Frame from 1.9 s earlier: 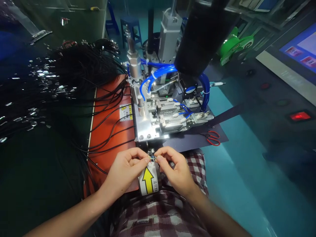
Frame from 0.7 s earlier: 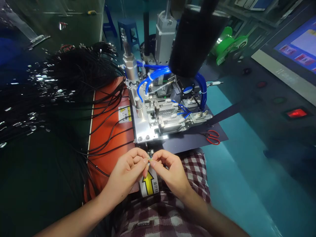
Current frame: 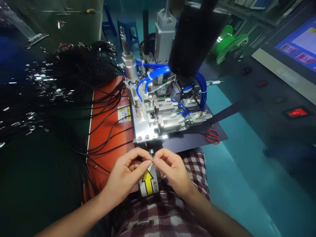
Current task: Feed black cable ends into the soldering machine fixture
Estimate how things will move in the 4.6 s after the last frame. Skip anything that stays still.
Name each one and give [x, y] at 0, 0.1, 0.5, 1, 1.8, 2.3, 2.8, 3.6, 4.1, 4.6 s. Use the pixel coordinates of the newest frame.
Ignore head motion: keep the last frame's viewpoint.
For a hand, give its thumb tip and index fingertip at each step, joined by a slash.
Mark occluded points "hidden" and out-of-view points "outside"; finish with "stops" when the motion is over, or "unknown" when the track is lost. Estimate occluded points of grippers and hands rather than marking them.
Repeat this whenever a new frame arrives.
black cable with stripped end: [150, 161] [149, 161] [148, 154] [149, 151] stops
left hand: [152, 161]/[151, 162] [151, 159]/[149, 161] [144, 158]/[150, 156] [143, 159]/[152, 152] [143, 160]/[151, 152] [143, 161]/[150, 152] [143, 159]/[151, 152] [143, 158]/[149, 155] [142, 158]/[149, 155] [137, 160]/[148, 152]
right hand: [153, 158]/[156, 164] [153, 160]/[156, 165] [155, 151]/[159, 156] [156, 149]/[158, 154] [157, 150]/[158, 153] [158, 150]/[159, 154] [156, 147]/[157, 152] [155, 147]/[156, 152] [157, 152]/[157, 158] [157, 146]/[157, 153]

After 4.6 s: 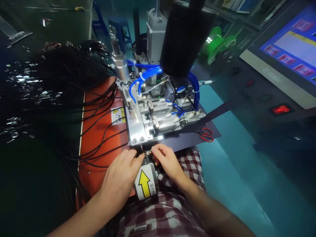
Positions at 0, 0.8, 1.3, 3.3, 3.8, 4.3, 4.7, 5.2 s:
black cable with stripped end: [145, 153] [144, 154] [145, 154] [112, 139] stops
black cable with stripped end: hidden hidden hidden hidden [128, 199] [124, 208] [131, 213] [152, 178]
right hand: [152, 148]/[153, 155] [150, 148]/[153, 154] [150, 148]/[151, 154] [173, 149]/[172, 159] [156, 189]/[152, 182] [159, 193]/[155, 198] [161, 200]/[149, 207] [173, 176]/[165, 173]

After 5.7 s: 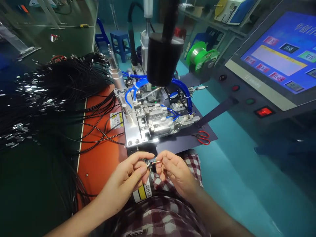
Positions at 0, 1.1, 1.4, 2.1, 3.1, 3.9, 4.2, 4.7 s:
black cable with stripped end: [149, 165] [145, 168] [142, 167] [141, 165] [143, 163] [147, 179] [146, 176] [141, 168]
left hand: [147, 165]/[153, 159] [148, 165]/[149, 164] [143, 160]/[143, 168] [141, 159]/[141, 167] [144, 160]/[144, 161] [151, 179]/[151, 178] [149, 173]/[146, 179] [144, 164]/[142, 169]
right hand: [163, 157]/[158, 161] [147, 167]/[148, 174] [147, 166]/[148, 173] [144, 164]/[147, 172] [149, 165]/[148, 169] [154, 174]/[155, 177] [151, 170]/[153, 173] [141, 172]/[144, 178]

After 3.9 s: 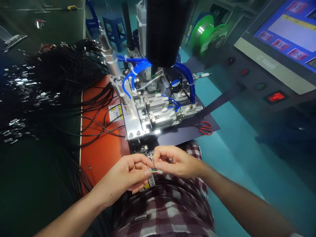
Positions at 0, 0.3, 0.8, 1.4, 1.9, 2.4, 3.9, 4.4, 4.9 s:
black cable with stripped end: [150, 170] [149, 167] [144, 159] [142, 157] [143, 156] [141, 150] stops
left hand: [154, 170]/[154, 169] [152, 164]/[149, 170] [146, 156]/[145, 161] [146, 154]/[142, 161] [143, 158]/[147, 160] [134, 155]/[143, 153] stops
right hand: [157, 165]/[158, 168] [153, 161]/[156, 164] [143, 164]/[147, 169] [146, 155]/[148, 160] [146, 155]/[149, 159] [147, 145]/[151, 150] [148, 144]/[151, 149] stops

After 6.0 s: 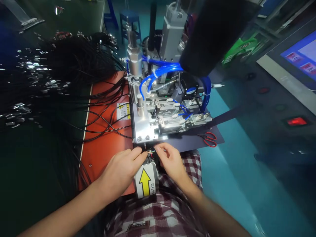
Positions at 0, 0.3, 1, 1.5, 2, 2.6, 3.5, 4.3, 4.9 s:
black cable with stripped end: [148, 153] [146, 153] [147, 153] [147, 152] [147, 153] [146, 153] [146, 153] [136, 156] [116, 140]
left hand: [139, 160]/[146, 156] [139, 160]/[145, 157] [136, 159]/[146, 156] [137, 158]/[146, 156] [136, 160]/[146, 156] [134, 167]/[146, 155] [138, 164]/[147, 153] [125, 177]/[130, 157] [121, 177]/[125, 157]
right hand: [156, 148]/[155, 153] [153, 149]/[153, 153] [156, 149]/[157, 154] [155, 151]/[156, 157] [152, 148]/[154, 154] [152, 148]/[153, 154] [153, 147]/[155, 154] [152, 148]/[153, 154] [162, 144]/[157, 151]

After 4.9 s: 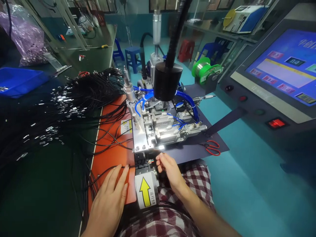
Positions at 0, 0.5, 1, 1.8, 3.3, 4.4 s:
black cable with stripped end: hidden hidden hidden [146, 179] [150, 173] [150, 174]
left hand: [125, 185]/[128, 166] [119, 164]/[127, 153] unknown
right hand: [160, 153]/[157, 160] [167, 159]/[167, 167] [173, 161]/[172, 168] [145, 181]/[143, 178] [158, 167]/[157, 175] [155, 168]/[156, 176]

